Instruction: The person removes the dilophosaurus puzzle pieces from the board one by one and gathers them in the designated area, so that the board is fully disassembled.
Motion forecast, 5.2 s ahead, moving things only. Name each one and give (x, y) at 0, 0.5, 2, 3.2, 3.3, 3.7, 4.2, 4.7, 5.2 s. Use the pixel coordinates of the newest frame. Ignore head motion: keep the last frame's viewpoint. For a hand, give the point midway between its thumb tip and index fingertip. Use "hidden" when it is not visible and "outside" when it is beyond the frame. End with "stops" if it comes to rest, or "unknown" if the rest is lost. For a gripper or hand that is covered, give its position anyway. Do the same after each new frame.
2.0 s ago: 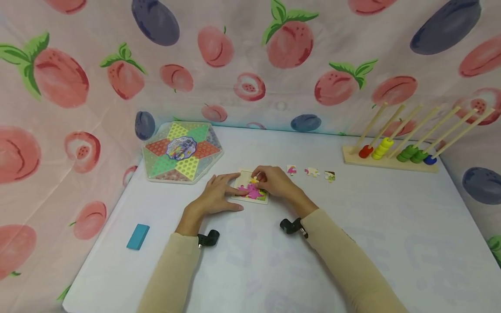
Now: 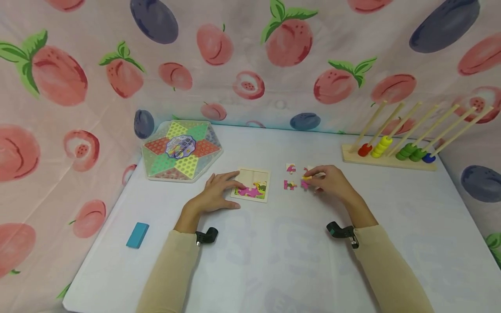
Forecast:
right hand: (307, 179) (312, 183) (311, 184) (259, 177) (259, 179) (258, 184) stops

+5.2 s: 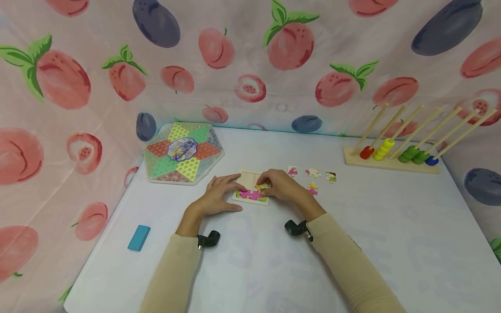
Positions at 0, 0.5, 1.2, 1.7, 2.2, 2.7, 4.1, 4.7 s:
yellow and green puzzle piece: (262, 187) (262, 186) (262, 183) (281, 175) (315, 175) (329, 190) (330, 194) (331, 194)
right hand: (260, 189) (260, 189) (259, 188) (280, 177) (316, 178) (334, 190) (333, 193) (335, 196)

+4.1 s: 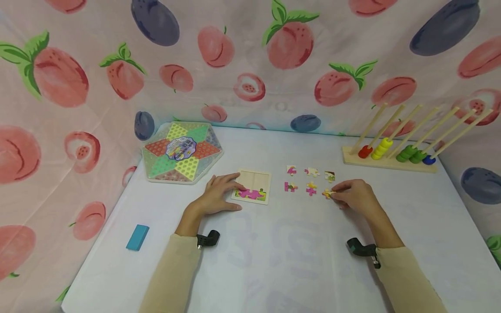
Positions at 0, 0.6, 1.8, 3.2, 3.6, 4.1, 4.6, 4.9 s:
left hand: (244, 199) (244, 199) (241, 193) (240, 189) stops
right hand: (332, 192) (333, 195) (313, 187) (246, 189) stops

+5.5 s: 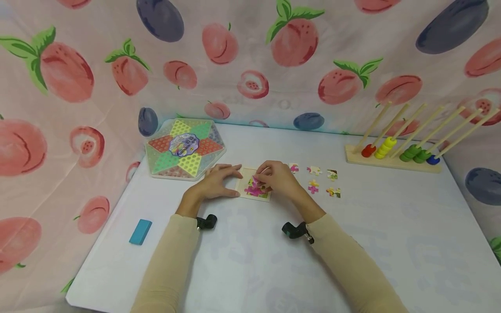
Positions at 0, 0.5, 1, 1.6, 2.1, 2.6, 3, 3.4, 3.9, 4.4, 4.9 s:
pink and green corner puzzle piece: (254, 183) (279, 186) (292, 196) (292, 206) stops
right hand: (257, 176) (278, 182) (294, 192) (293, 202) (292, 201) (292, 201) (292, 201) (292, 201) (280, 193) (263, 186) (254, 187)

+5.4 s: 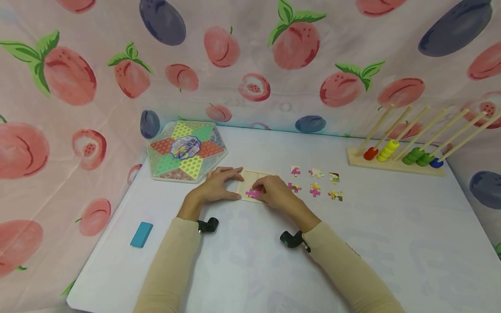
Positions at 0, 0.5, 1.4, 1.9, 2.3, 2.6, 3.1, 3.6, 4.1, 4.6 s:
mostly pink puzzle piece: (254, 193) (253, 193) (253, 191) (262, 184) (278, 179) (291, 179) (301, 183) (315, 195) (314, 207) (314, 209)
right hand: (255, 193) (255, 194) (256, 190) (264, 183) (279, 179) (291, 177) (302, 184) (316, 196) (315, 207) (314, 209)

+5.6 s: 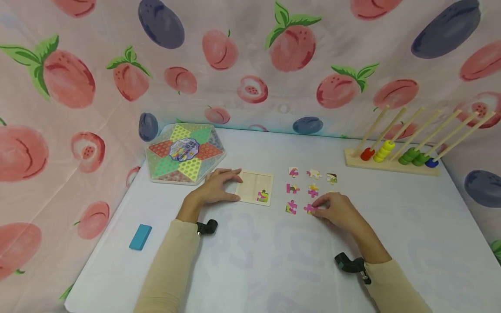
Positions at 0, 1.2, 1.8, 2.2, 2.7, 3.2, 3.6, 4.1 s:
right hand: (313, 210) (286, 187) (269, 188) (260, 193) (262, 197) stops

